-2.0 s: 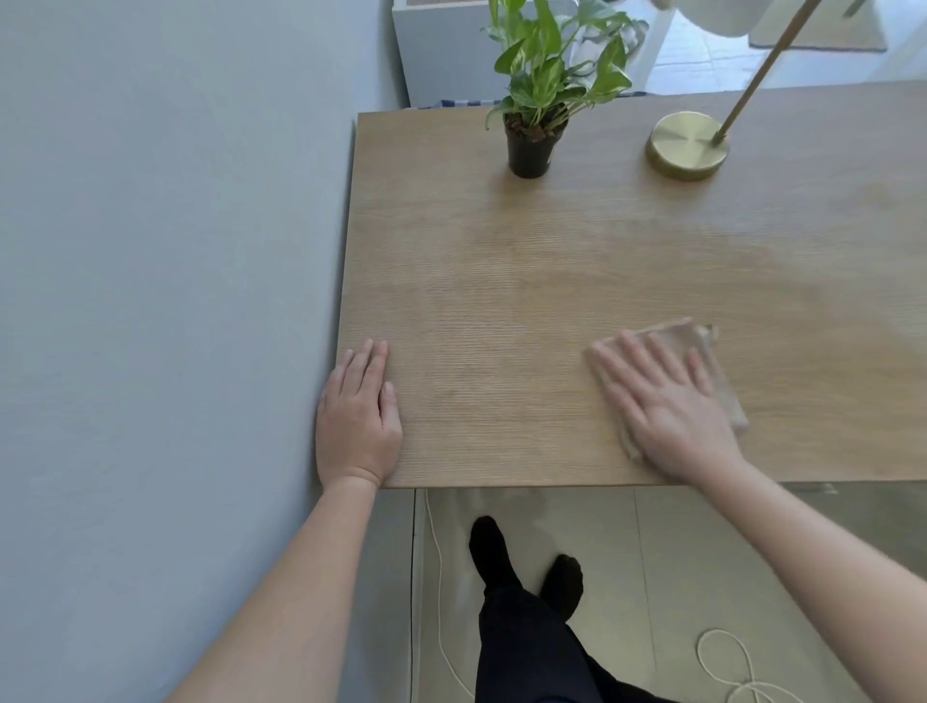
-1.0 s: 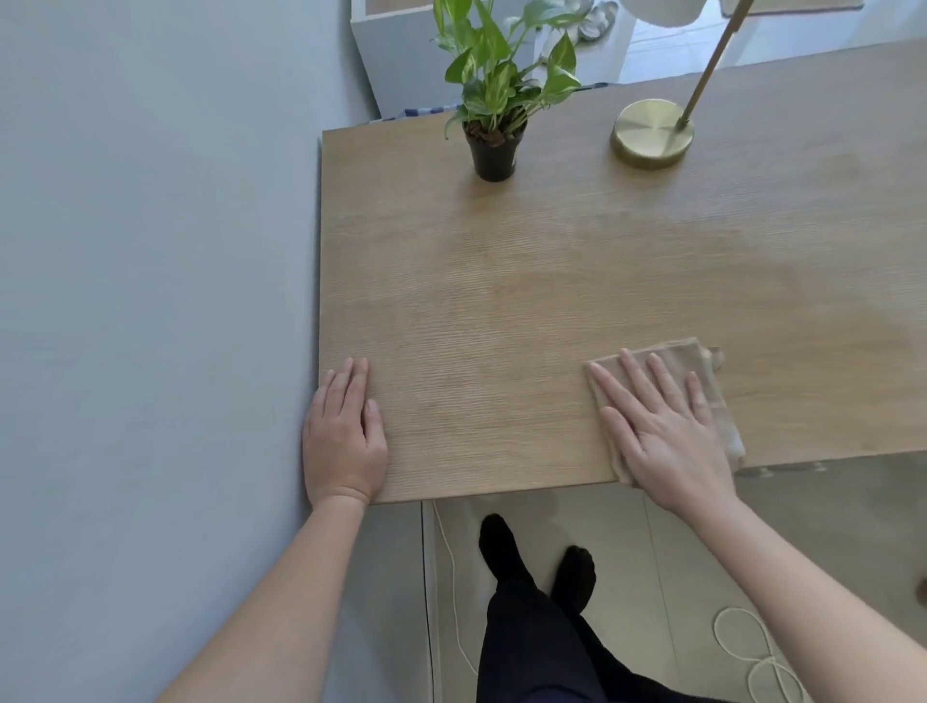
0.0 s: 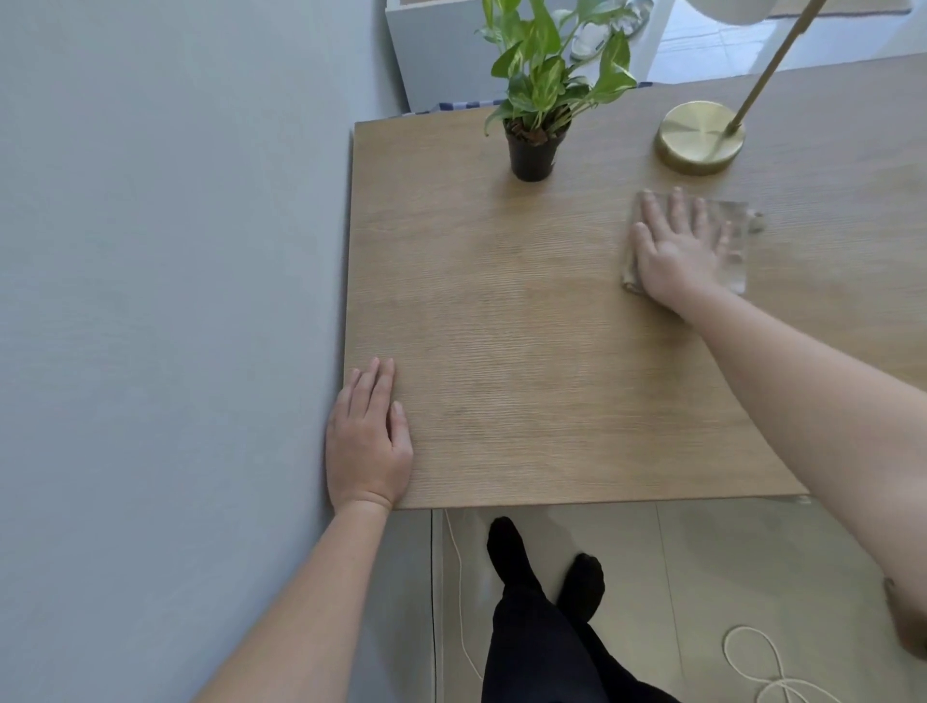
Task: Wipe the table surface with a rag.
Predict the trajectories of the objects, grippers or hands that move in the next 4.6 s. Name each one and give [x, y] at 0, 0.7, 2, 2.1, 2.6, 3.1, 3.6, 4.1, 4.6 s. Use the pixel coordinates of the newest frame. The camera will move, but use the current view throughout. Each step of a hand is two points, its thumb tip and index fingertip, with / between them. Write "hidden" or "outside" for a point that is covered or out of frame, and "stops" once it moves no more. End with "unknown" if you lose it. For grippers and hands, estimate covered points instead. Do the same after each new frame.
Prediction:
beige folded rag: [688, 246] [695, 264] [526, 305] [566, 351] [518, 376] [540, 391] [531, 267] [498, 271] [509, 424]
right hand: [638, 225]/[647, 194] [643, 257]/[637, 227] [478, 296]/[468, 268] [517, 357]/[498, 325] [471, 386]/[454, 347] [492, 395]/[484, 349] [483, 262]/[490, 228] [453, 260]/[459, 229] [458, 435]/[463, 384]

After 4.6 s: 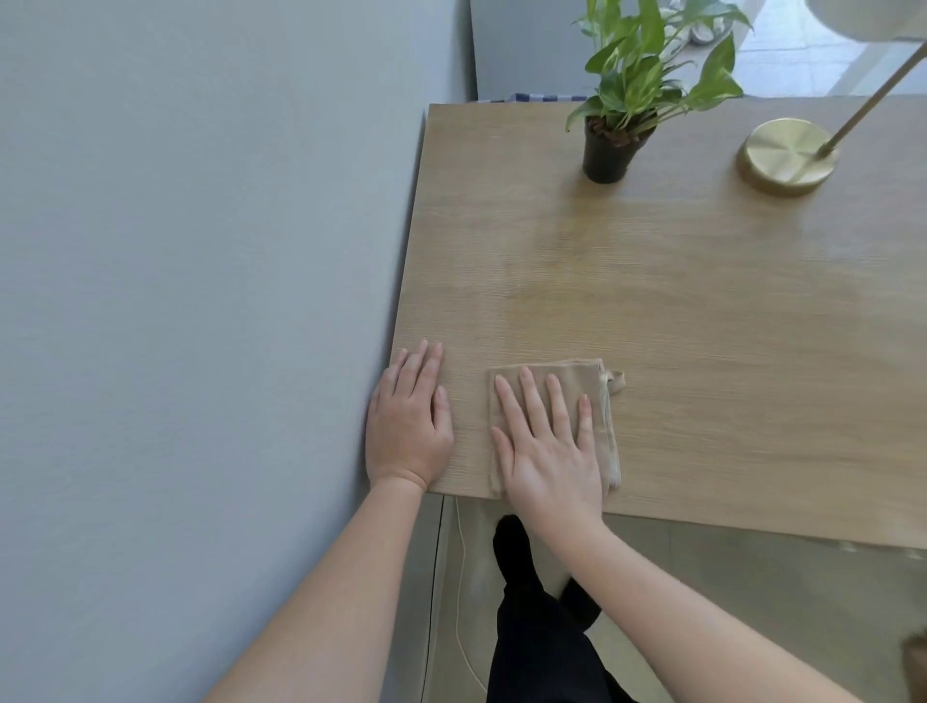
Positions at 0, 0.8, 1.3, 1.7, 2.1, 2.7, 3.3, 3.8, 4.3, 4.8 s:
beige folded rag: [553, 426] [581, 315] [591, 436] [682, 327] [688, 314] [655, 254] [528, 234] [535, 231] [530, 226] [473, 242]
right hand: [501, 429]/[511, 379] [532, 304]/[549, 268] [538, 447]/[539, 386] [603, 301]/[618, 265] [629, 330]/[622, 286] [575, 233]/[610, 205] [462, 232]/[478, 203] [471, 219]/[491, 192] [479, 223]/[484, 198] [429, 254]/[413, 234]

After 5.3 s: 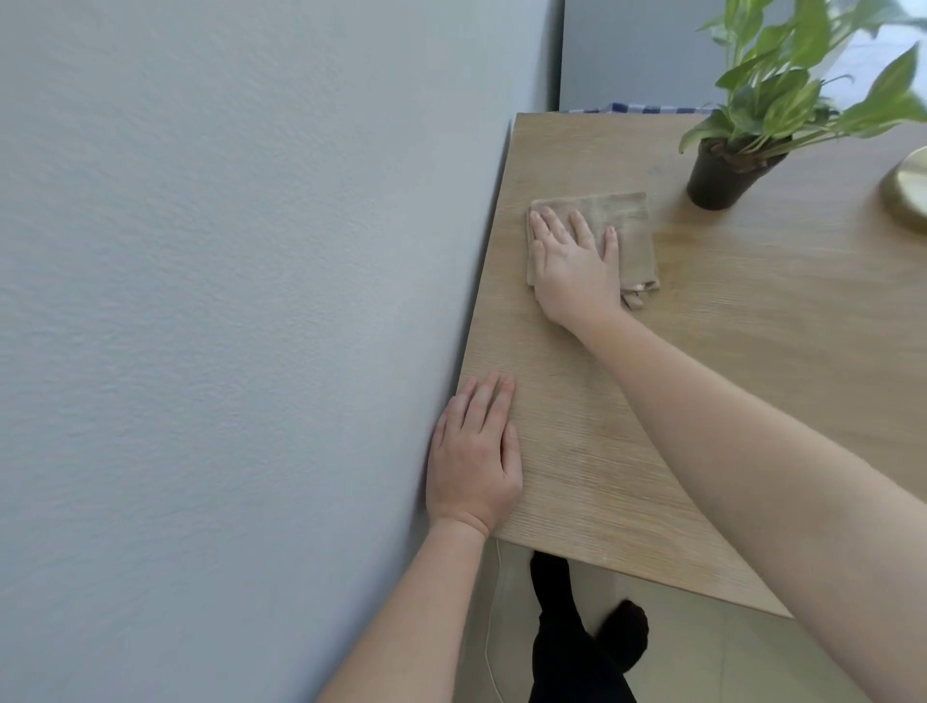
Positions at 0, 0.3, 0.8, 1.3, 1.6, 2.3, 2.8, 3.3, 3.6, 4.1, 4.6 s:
beige folded rag: [592, 244] [637, 282] [669, 287] [659, 289] [646, 246] [593, 184] [592, 196] [621, 154] [556, 182] [570, 297] [625, 331]
right hand: [545, 244]/[541, 216] [581, 274]/[583, 243] [634, 249]/[659, 227] [615, 263]/[674, 230] [611, 218]/[679, 196] [555, 165]/[580, 127] [556, 177]/[568, 145] [588, 131]/[608, 101] [519, 164]/[525, 134] [527, 290]/[522, 249] [575, 314]/[579, 267]

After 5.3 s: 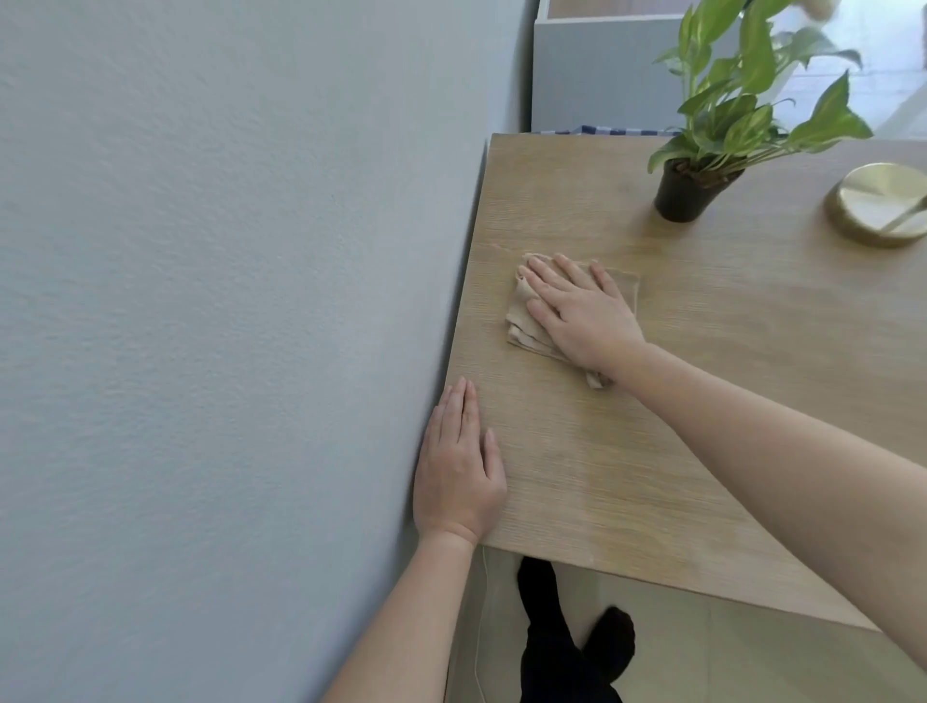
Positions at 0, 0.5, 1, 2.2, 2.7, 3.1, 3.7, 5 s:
beige folded rag: [575, 315] [608, 350] [587, 337] [527, 327] [654, 511] [669, 525] [590, 529] [478, 498]
left hand: [484, 433]/[464, 386] [481, 432]/[464, 389] [483, 433]/[465, 389] [470, 431]/[452, 389] [474, 432]/[454, 391] [677, 484]/[644, 417] [634, 499]/[575, 442] [532, 463]/[518, 415]
right hand: [531, 296]/[520, 264] [563, 329]/[554, 292] [544, 317]/[533, 285] [490, 321]/[470, 299] [604, 507]/[592, 445] [802, 443]/[811, 395] [802, 447]/[820, 401] [804, 451]/[817, 402]

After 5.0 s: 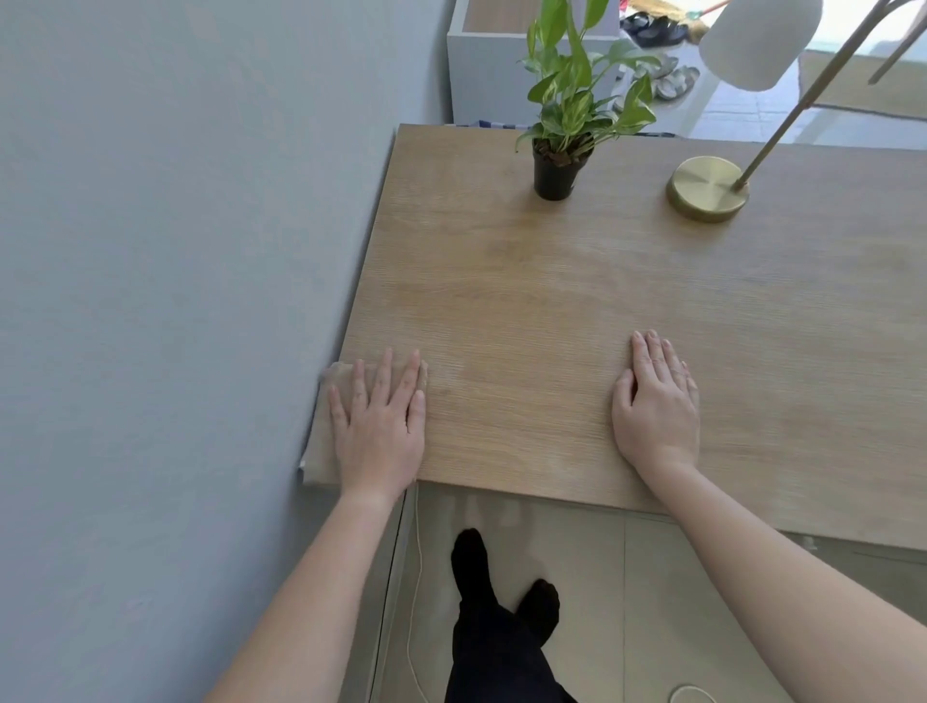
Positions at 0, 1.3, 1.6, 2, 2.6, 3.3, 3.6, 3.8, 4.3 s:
beige folded rag: [365, 423] [374, 315] [360, 402] [366, 384] [357, 402] [375, 288] [385, 260] [389, 239] [397, 225]
left hand: [414, 392]/[403, 352] [410, 290]/[402, 256] [405, 381]/[394, 342] [416, 359]/[407, 320] [401, 377]/[386, 339] [407, 263]/[392, 233] [416, 236]/[401, 206] [421, 215]/[406, 186] [430, 205]/[421, 176]

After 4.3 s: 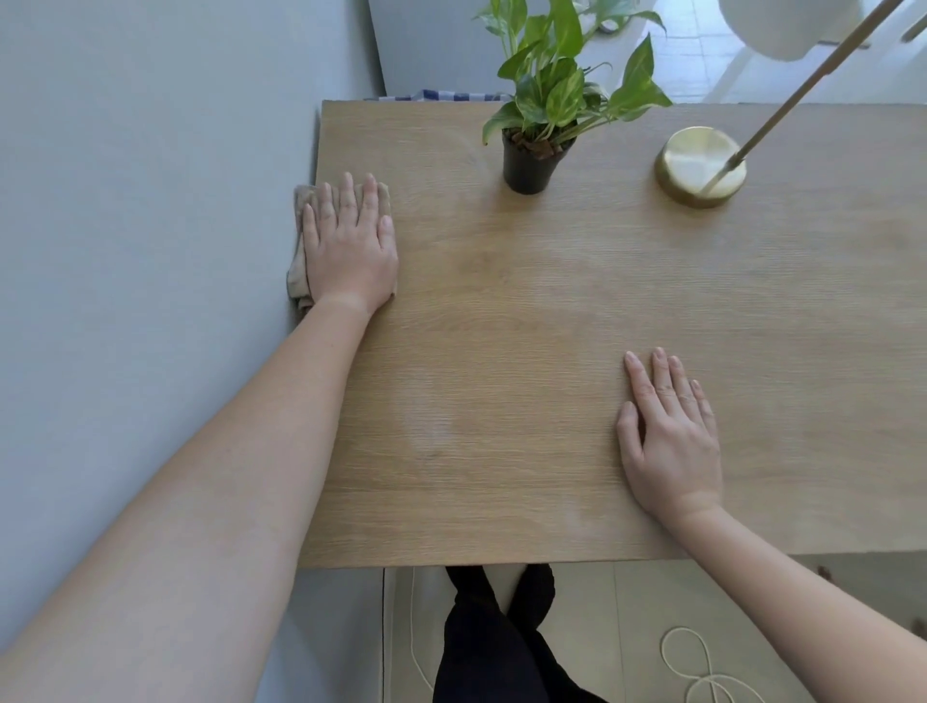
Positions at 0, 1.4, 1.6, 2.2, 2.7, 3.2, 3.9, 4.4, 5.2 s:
beige folded rag: [342, 245] [402, 545] [382, 487] [427, 540] [411, 523] [376, 518] [503, 508] [509, 510] [522, 506]
left hand: [381, 217]/[362, 177] [462, 533]/[440, 475] [436, 461]/[413, 407] [494, 563]/[506, 505] [472, 489]/[413, 455] [429, 491]/[388, 439] [568, 494]/[541, 436] [379, 444]/[362, 406] [388, 446]/[365, 401]
right hand: [633, 404]/[641, 353] [640, 409]/[640, 359] [637, 406]/[640, 356] [639, 407]/[639, 358] [642, 412]/[640, 361] [641, 411]/[638, 361] [639, 410]/[643, 364] [470, 497]/[489, 437] [502, 482]/[541, 429]

